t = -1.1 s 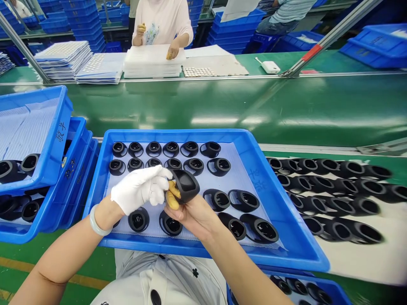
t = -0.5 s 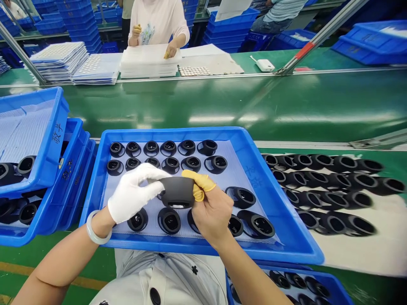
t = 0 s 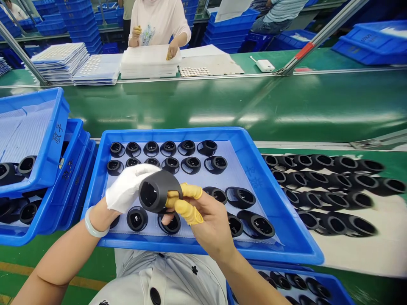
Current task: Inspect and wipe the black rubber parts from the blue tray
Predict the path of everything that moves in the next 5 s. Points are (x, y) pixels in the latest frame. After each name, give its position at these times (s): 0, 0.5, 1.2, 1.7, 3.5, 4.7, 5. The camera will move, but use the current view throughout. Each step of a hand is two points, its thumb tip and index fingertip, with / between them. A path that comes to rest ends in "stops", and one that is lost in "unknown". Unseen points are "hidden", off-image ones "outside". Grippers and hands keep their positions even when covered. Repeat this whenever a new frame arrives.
black rubber part: (159, 191) (163, 183) (170, 181) (177, 185) (109, 188) stops
left hand: (158, 175)/(162, 177) (157, 175)/(154, 188) (158, 165)/(159, 181) (159, 179)/(164, 178) (147, 171)/(157, 163) (151, 163)/(157, 169) (154, 162)/(163, 174)
right hand: (177, 200)/(169, 195) (182, 176)/(173, 186) (169, 182)/(171, 188) (188, 177)/(182, 169) (145, 181)/(149, 183) (173, 195)/(178, 164) (179, 178)/(167, 187)

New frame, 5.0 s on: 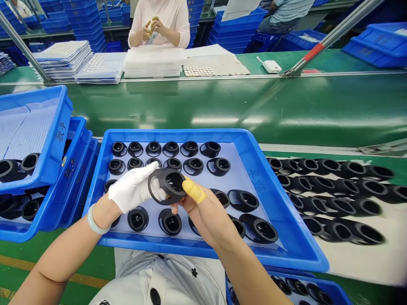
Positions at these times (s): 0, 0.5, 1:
black rubber part: (167, 186) (175, 184) (170, 184)
left hand: (158, 163)/(166, 175) (170, 188)/(172, 174) (155, 175)/(171, 169)
right hand: (183, 180)/(170, 189) (184, 178)/(176, 185) (175, 199)/(180, 177)

